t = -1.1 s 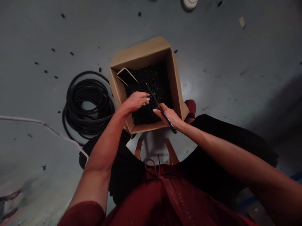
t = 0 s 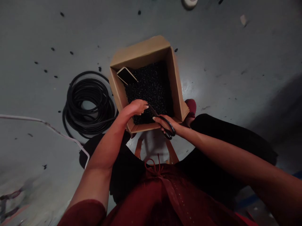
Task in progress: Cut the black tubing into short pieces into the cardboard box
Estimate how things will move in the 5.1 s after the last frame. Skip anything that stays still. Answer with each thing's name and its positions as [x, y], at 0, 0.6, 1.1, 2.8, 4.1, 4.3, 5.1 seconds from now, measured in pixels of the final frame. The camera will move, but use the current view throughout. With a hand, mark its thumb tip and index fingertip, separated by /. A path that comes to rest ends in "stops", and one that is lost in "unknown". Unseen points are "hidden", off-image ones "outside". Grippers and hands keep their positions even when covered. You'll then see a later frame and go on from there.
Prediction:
black scissors: [159, 117] [160, 104] [160, 105] hidden [160, 105] [160, 103] [161, 107]
coiled black tubing: [146, 105] [145, 87] [145, 89] [146, 106] [146, 87] [148, 88] [149, 94]
left hand: [149, 108]/[150, 110] [144, 91]/[147, 89] [144, 92]/[148, 93] [144, 111]/[143, 115] [146, 90]/[149, 90] [146, 91]/[149, 91] [147, 96]/[149, 101]
right hand: [153, 118]/[156, 122] [153, 105]/[154, 106] [152, 108]/[153, 105] unknown

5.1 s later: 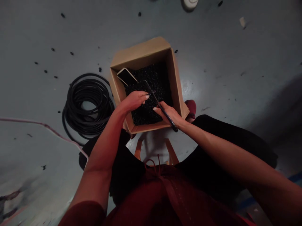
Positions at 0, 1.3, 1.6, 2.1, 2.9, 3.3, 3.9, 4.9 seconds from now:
black scissors: [161, 108] [161, 115] [163, 104] [161, 105] [160, 106] [161, 107] [162, 107] [161, 114]
coiled black tubing: [149, 95] [147, 100] [145, 89] [148, 90] [147, 92] [148, 94] [146, 98] [144, 106]
left hand: [148, 97]/[149, 102] [147, 103]/[146, 107] [144, 92]/[147, 90] [146, 93]/[150, 91] [145, 95]/[149, 96] [147, 98]/[150, 99] [147, 102]/[146, 105] [143, 110]/[141, 113]
right hand: [154, 109]/[157, 110] [153, 115]/[157, 119] [155, 104]/[157, 107] [152, 107]/[154, 107] [152, 109]/[153, 107] [154, 109]/[155, 108] [156, 109]/[159, 110] [156, 117]/[160, 119]

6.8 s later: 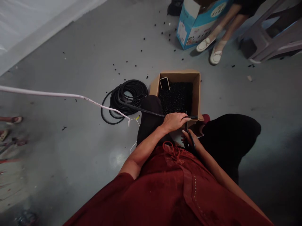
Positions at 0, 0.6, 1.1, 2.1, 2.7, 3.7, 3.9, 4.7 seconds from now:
black scissors: [190, 135] [195, 130] [200, 134] [197, 137] [184, 126] stops
coiled black tubing: [160, 116] [186, 113] [192, 118] [191, 123] [179, 116] [173, 116] [178, 116] [179, 116]
left hand: [190, 118]/[188, 118] [186, 115]/[187, 113] [188, 119]/[191, 116] [190, 124]/[194, 122] [179, 118]/[179, 115] [172, 119]/[173, 116] [177, 118]/[178, 115] [179, 118]/[180, 116]
right hand: [182, 131]/[183, 131] [189, 131]/[191, 126] [195, 139]/[194, 132] [192, 139]/[190, 133] [181, 126]/[181, 126] [180, 124]/[181, 128] [183, 126]/[182, 126] [180, 130]/[183, 125]

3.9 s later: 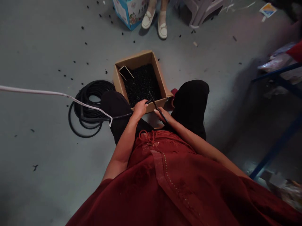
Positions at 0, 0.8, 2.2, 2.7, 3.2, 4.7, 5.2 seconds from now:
left hand: [146, 105]/[147, 102] [148, 104]/[149, 102] [147, 107]/[147, 105] [144, 107]/[144, 108] [144, 103]/[147, 102] unknown

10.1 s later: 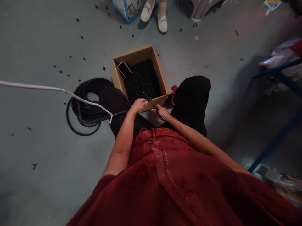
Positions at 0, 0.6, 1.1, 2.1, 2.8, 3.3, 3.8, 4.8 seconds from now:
black scissors: [154, 107] [156, 106] [160, 102] [158, 104] stops
coiled black tubing: [147, 101] [147, 101] [135, 113] [147, 98] stops
left hand: [147, 104]/[148, 105] [147, 104]/[149, 102] [153, 108]/[152, 99] [146, 101]/[146, 98] stops
right hand: [152, 110]/[154, 110] [153, 108]/[155, 110] [153, 103]/[156, 102] [154, 107]/[154, 107] [153, 109]/[153, 108] [154, 109]/[153, 108] [153, 109]/[155, 110] [154, 108]/[155, 111]

